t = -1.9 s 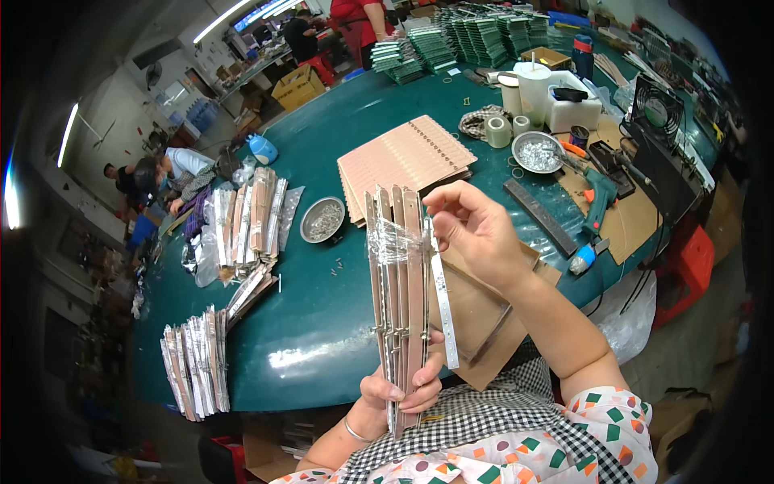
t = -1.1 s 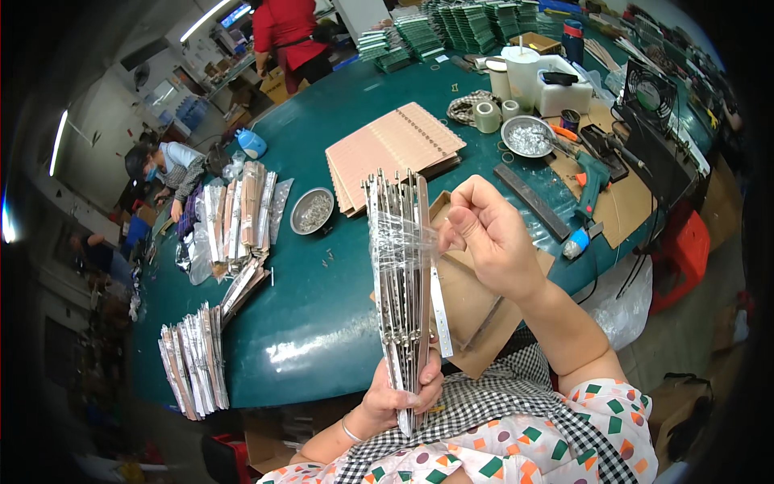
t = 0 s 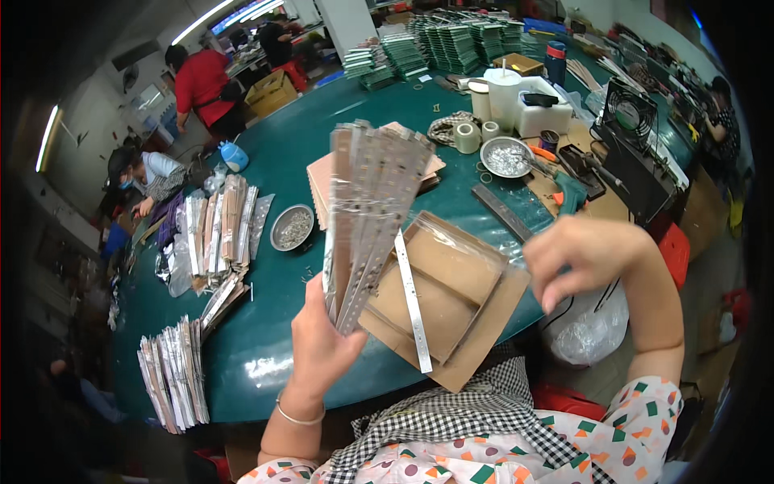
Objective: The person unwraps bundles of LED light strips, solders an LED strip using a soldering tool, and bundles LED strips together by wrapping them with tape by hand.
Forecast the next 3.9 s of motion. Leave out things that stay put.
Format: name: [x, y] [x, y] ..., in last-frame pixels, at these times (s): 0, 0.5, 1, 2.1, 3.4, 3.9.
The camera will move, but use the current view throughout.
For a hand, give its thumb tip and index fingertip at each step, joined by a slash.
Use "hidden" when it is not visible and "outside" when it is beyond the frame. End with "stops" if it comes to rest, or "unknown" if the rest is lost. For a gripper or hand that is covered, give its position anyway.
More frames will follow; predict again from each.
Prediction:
bundle of LED strips: [360, 242] [477, 319] [287, 252] [264, 279] [318, 295] [330, 290]
piece of clear plastic wrap: [417, 220] [518, 229] hidden hidden hidden hidden
single white LED strip: [411, 299] [411, 299] [411, 299] [411, 299] [378, 284] [349, 298]
left hand: [358, 321]/[334, 272] [399, 363]/[413, 320] [355, 340]/[327, 283] [321, 338]/[292, 293] [373, 351]/[360, 338] [377, 347]/[356, 321]
right hand: [547, 315]/[549, 295] [547, 155]/[513, 186] [490, 403]/[482, 394] [572, 323]/[571, 320] [396, 308]/[407, 291] [360, 347]/[344, 310]

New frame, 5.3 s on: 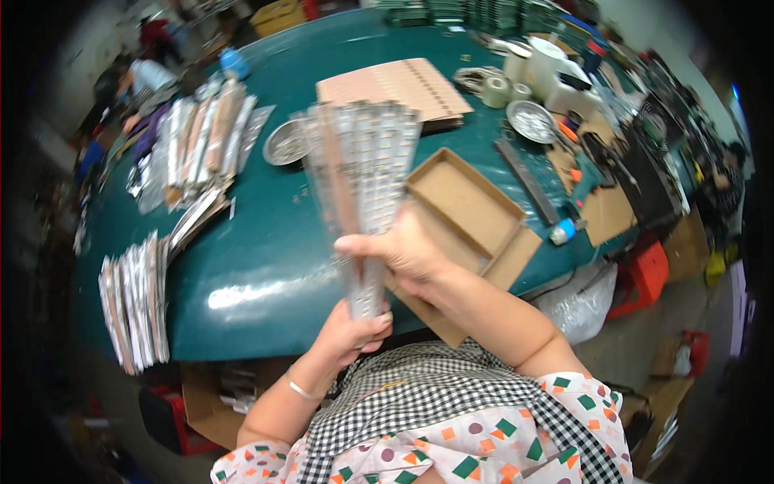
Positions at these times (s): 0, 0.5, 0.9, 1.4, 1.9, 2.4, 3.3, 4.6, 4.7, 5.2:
bundle of LED strips: [364, 218] [265, 217] [274, 214] [279, 179] [258, 245] [270, 241] [206, 377] [185, 326] [216, 241] [353, 227]
roll of clear tape: [496, 92] [496, 92] [462, 127] [387, 207] [340, 290] [341, 290] [377, 247] [322, 338] [300, 348] [323, 298]
left hand: [390, 325]/[387, 311] [340, 314]/[337, 296] [331, 312]/[326, 296] [351, 270]/[341, 258] [327, 307]/[317, 300] [332, 307]/[325, 301] [255, 411]/[247, 407] [238, 370]/[225, 366] [244, 325]/[227, 318] [279, 287]/[275, 276]
right hand: [340, 243]/[343, 197] [496, 130]/[498, 118] [493, 90]/[490, 83] [405, 208]/[395, 180] [354, 277]/[342, 266] [348, 280]/[329, 264] [348, 201]/[347, 209] [313, 283]/[312, 284] [298, 312]/[294, 316] [271, 246]/[274, 240]

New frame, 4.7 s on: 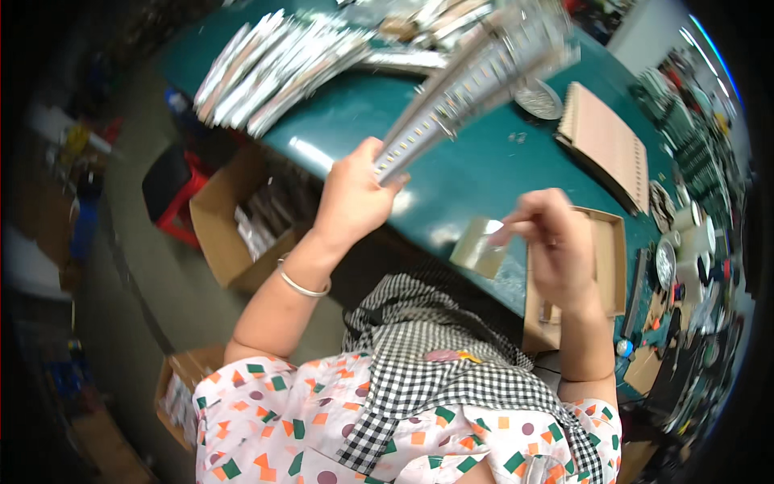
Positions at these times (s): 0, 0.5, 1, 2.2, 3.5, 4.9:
bundle of LED strips: [460, 97] [554, 202] [574, 186] [607, 239] [635, 266] [610, 193]
roll of clear tape: [481, 247] [492, 225] [487, 204] [526, 192] [665, 211] [560, 266]
left hand: [401, 177]/[389, 156] [460, 180]/[469, 170] [464, 163]/[497, 147] [488, 230]/[512, 210] [584, 225]/[605, 204] [545, 272]/[548, 204]
right hand: [513, 219]/[515, 220] [500, 150]/[502, 148] [507, 117]/[510, 116] [516, 237]/[530, 171] [652, 239]/[678, 189] [550, 244]/[567, 222]

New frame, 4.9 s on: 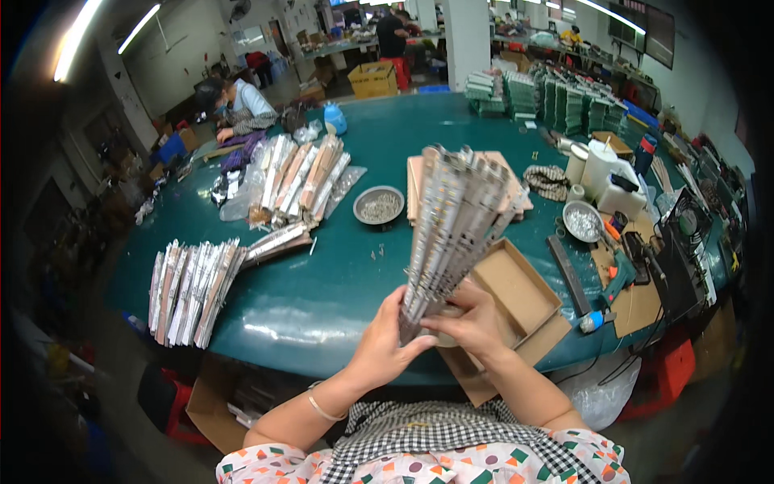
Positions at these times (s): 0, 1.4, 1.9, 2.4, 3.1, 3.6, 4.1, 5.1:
bundle of LED strips: [445, 248] [380, 260] [320, 301] [297, 320] [297, 320] [308, 325] [314, 305] [385, 291]
roll of clear tape: [444, 332] hidden [426, 330] [400, 339] [364, 335] [355, 322] [345, 319] hidden
left hand: [438, 343]/[406, 295] [406, 345]/[383, 315] [293, 352]/[277, 308] [390, 346]/[382, 324] [281, 260]/[279, 264] [315, 288]/[315, 280] [329, 328]/[305, 280] [397, 320]/[382, 272]
right hand: [422, 324]/[428, 296] [405, 299]/[413, 291] [418, 306]/[424, 304] [395, 324]/[402, 318] [377, 357]/[358, 296] [347, 328]/[347, 305] [346, 329]/[347, 294] [408, 304]/[406, 279]

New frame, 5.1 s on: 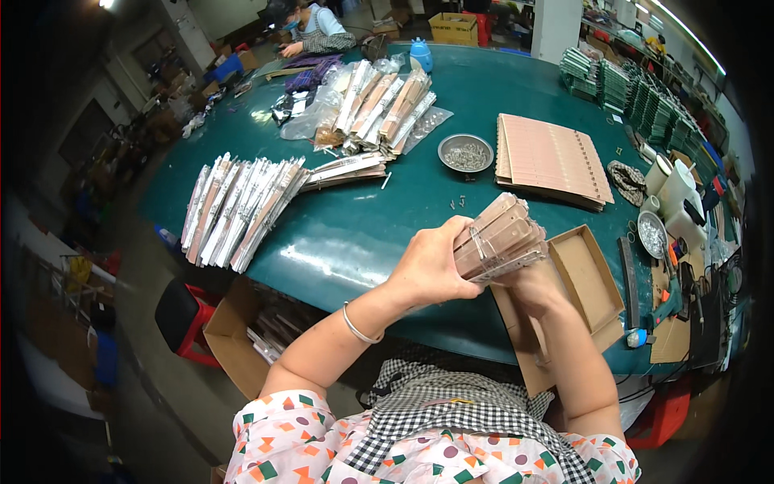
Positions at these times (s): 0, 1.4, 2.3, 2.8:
bundle of LED strips: [478, 252] [489, 236] [503, 310] [475, 303]
roll of clear tape: hidden [507, 284] [548, 266] [581, 295]
left hand: [478, 285]/[473, 228] [501, 251]/[479, 216] [518, 309]/[522, 289] [523, 317]/[532, 279]
right hand: [486, 269]/[488, 242] [491, 313]/[523, 261] [550, 309]/[549, 244] [576, 324]/[609, 275]

